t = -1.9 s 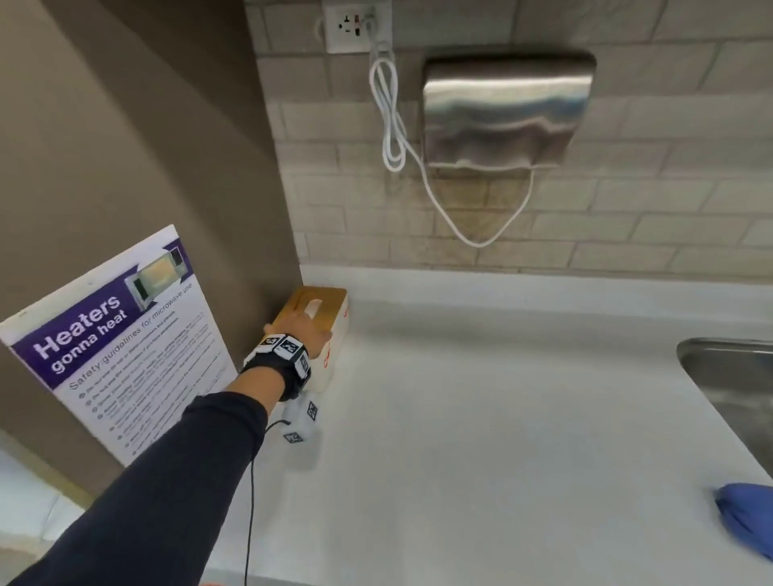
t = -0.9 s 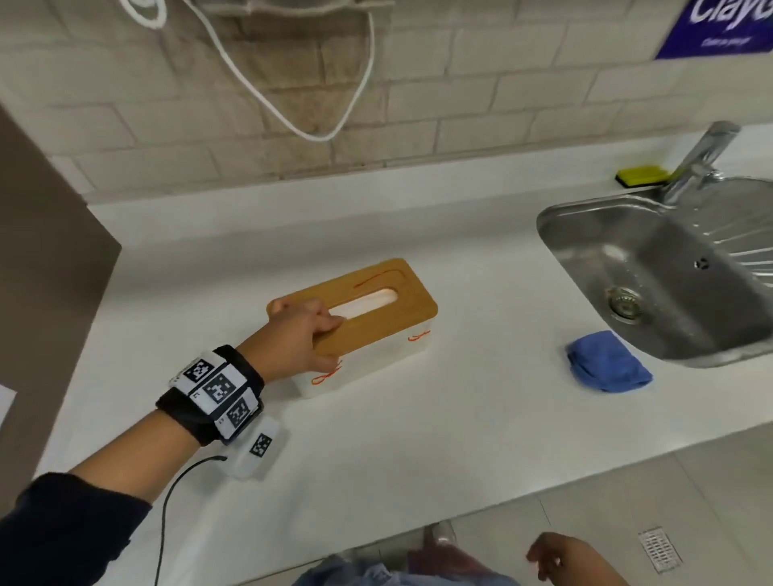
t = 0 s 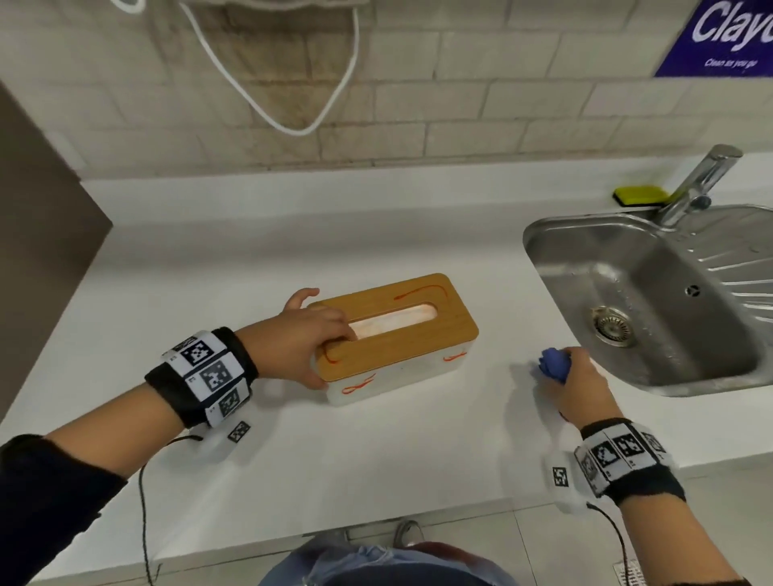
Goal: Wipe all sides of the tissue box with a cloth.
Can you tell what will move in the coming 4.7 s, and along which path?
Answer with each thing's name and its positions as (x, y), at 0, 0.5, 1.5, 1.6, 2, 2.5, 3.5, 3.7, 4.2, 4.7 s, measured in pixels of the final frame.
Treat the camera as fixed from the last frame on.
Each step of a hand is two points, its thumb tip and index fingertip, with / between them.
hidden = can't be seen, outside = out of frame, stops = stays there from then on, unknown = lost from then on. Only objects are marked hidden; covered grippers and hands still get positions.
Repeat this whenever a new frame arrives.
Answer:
white tissue box with wooden lid: (394, 337) (350, 342) (338, 331) (337, 331) (338, 330) (309, 344) (310, 334) stops
blue cloth: (556, 364) (373, 332) (347, 407) (363, 422) (320, 357) (407, 344) (370, 315) (381, 328) (438, 345) (373, 318)
left hand: (334, 387)/(359, 341) (293, 376)/(312, 338) (277, 358)/(304, 326) (277, 359)/(304, 326) (274, 360)/(302, 327) (266, 354)/(282, 323) (300, 297)/(295, 306) (299, 295)/(292, 309) (300, 295)/(295, 308) (300, 299)/(288, 312)
right hand: (548, 379)/(558, 361) (361, 353)/(375, 307) (359, 423)/(329, 422) (378, 410)/(351, 412) (337, 356)/(312, 351) (416, 343)/(405, 325) (379, 321)/(356, 309) (391, 336)/(370, 332) (425, 318)/(435, 333) (377, 316)/(368, 322)

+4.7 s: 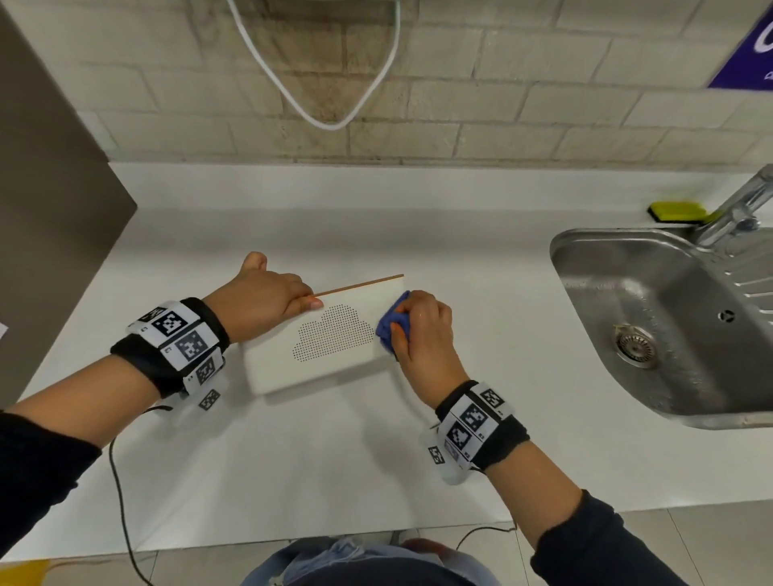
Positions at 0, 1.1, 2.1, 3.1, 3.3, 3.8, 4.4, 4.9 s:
white tissue box with wooden lid: (325, 333) (346, 323) (322, 342) (335, 344) (339, 339) (359, 318) (332, 347) (327, 348)
blue cloth: (394, 324) (451, 395) (363, 307) (379, 375) (428, 404) (447, 296) (392, 319) (341, 311)
left hand: (322, 299)/(306, 310) (357, 308)/(342, 292) (337, 301)/(322, 303) (370, 309)/(340, 315) (389, 323)/(359, 318) (327, 321)/(351, 291) (277, 291)/(317, 295) (274, 290)/(314, 298)
right hand: (398, 322)/(389, 328) (457, 390)/(458, 346) (359, 337)/(358, 308) (387, 391)/(375, 383) (434, 412)/(412, 410) (449, 276)/(444, 268) (390, 314)/(383, 290) (332, 324)/(332, 292)

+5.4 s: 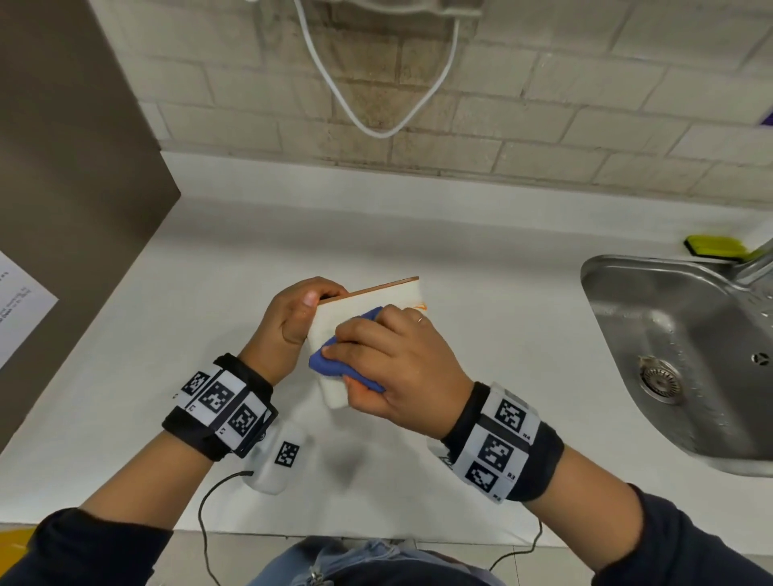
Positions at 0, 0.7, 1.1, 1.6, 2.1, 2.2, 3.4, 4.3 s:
white tissue box with wooden lid: (366, 336) (370, 344) (360, 333) (355, 339) (366, 337) (366, 330) (320, 324) (349, 346)
blue cloth: (342, 355) (462, 335) (422, 340) (409, 319) (407, 412) (434, 430) (426, 406) (390, 315)
left hand: (316, 280)/(350, 300) (318, 281)/(352, 295) (324, 275)/(345, 284) (328, 281)/(347, 289) (320, 275)/(350, 289) (317, 270)/(348, 285) (362, 388)/(321, 352) (304, 376)/(312, 342)
right hand: (346, 365)/(329, 349) (458, 308)/(423, 302) (423, 314)/(389, 316) (404, 291)/(378, 292) (400, 395)/(395, 395) (421, 405)/(419, 412) (423, 388)/(419, 403) (379, 326)/(384, 300)

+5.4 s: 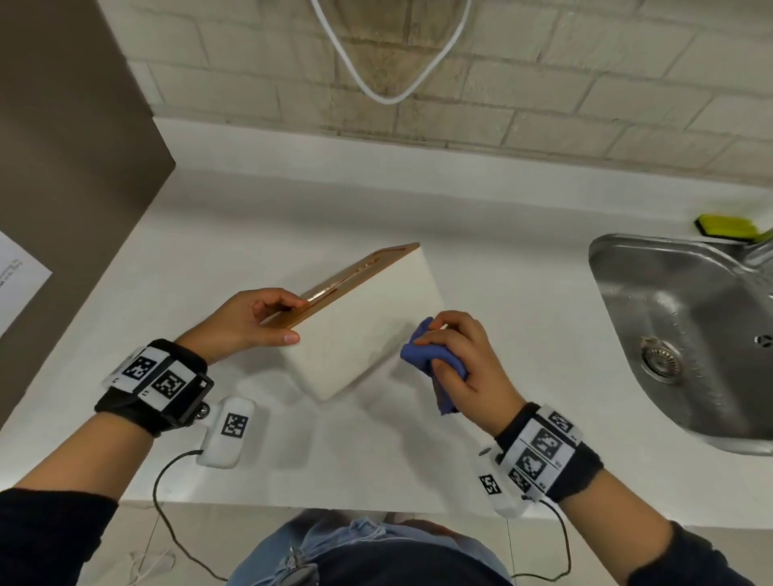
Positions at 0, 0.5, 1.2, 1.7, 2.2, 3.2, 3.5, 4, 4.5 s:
white tissue box with wooden lid: (359, 320) (359, 322) (359, 322) (361, 322) (359, 322) (355, 303) (351, 317) (363, 305) (350, 314)
blue cloth: (432, 360) (445, 368) (460, 362) (519, 335) (455, 369) (314, 350) (410, 298) (310, 371) (423, 295)
right hand: (442, 360)/(410, 348) (488, 367)/(451, 340) (489, 363)/(481, 339) (530, 330)/(528, 316) (450, 380)/(454, 348) (313, 377)/(293, 356) (408, 307)/(394, 300) (312, 400)/(293, 386) (426, 299)/(410, 299)

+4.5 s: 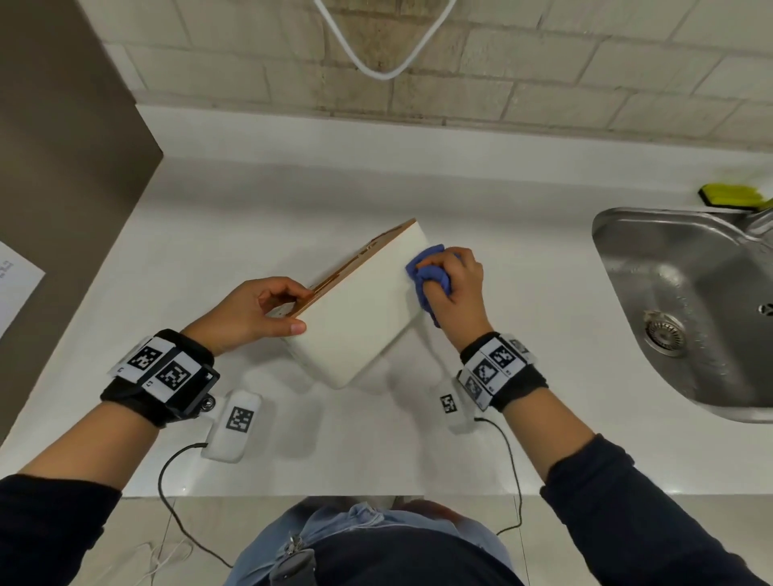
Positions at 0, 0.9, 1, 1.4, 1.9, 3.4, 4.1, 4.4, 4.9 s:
white tissue box with wooden lid: (356, 302) (326, 302) (327, 302) (327, 303) (343, 299) (299, 263) (319, 282) (318, 282) (346, 292)
blue cloth: (429, 279) (456, 343) (452, 348) (466, 346) (414, 270) (416, 205) (368, 239) (316, 274) (399, 320)
left hand: (307, 332)/(317, 300) (270, 347)/(292, 291) (328, 351)/(333, 287) (389, 339)/(377, 285) (311, 338)/(329, 275) (245, 304)/(274, 239) (284, 313)/(306, 257) (286, 314)/(303, 256) (309, 330)/(329, 268)
right hand: (432, 283)/(416, 283) (451, 353)/(439, 353) (447, 358)/(435, 357) (462, 342)/(450, 332) (421, 246)/(398, 235) (456, 162)/(436, 167) (364, 248)/(354, 214) (294, 296)/(290, 253) (417, 330)/(400, 340)

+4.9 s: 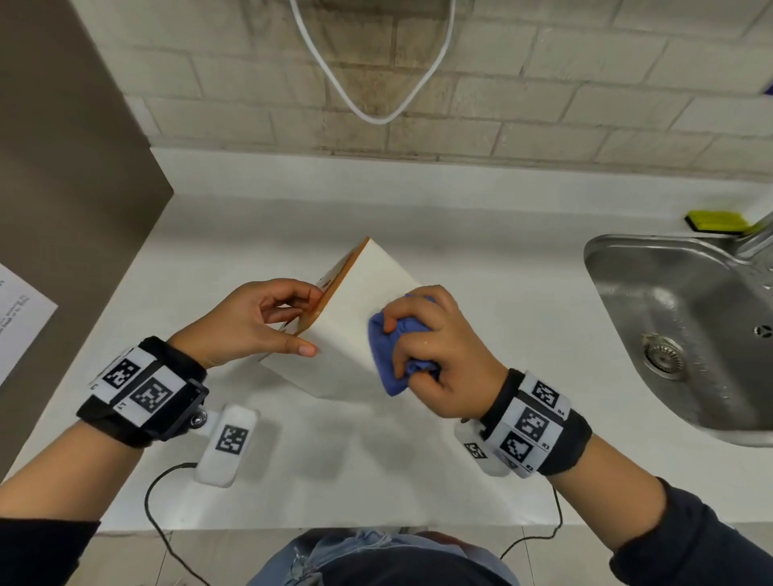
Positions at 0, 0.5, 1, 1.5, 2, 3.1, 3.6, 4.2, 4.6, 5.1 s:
white tissue box with wooden lid: (345, 321) (357, 320) (359, 315) (361, 310) (346, 334) (342, 337) (334, 340) (330, 340) (331, 340) (331, 346)
blue cloth: (396, 348) (363, 340) (427, 314) (482, 324) (485, 341) (414, 342) (306, 314) (279, 367) (316, 365) (416, 341)
left hand: (310, 358)/(329, 299) (322, 361)/(337, 300) (329, 356)/(331, 295) (358, 337)/(341, 290) (417, 369)/(394, 310) (297, 405)/(257, 287) (284, 407)/(228, 285) (290, 399)/(224, 296) (290, 399)/(237, 288) (291, 403)/(239, 290)
right hand: (414, 357)/(397, 367) (378, 364)/(353, 348) (417, 305)/(420, 298) (481, 322)/(472, 306) (490, 333)/(480, 323) (428, 347)/(408, 345) (323, 295)/(302, 299) (269, 350)/(279, 361) (305, 373)/(318, 384) (386, 346)/(410, 362)

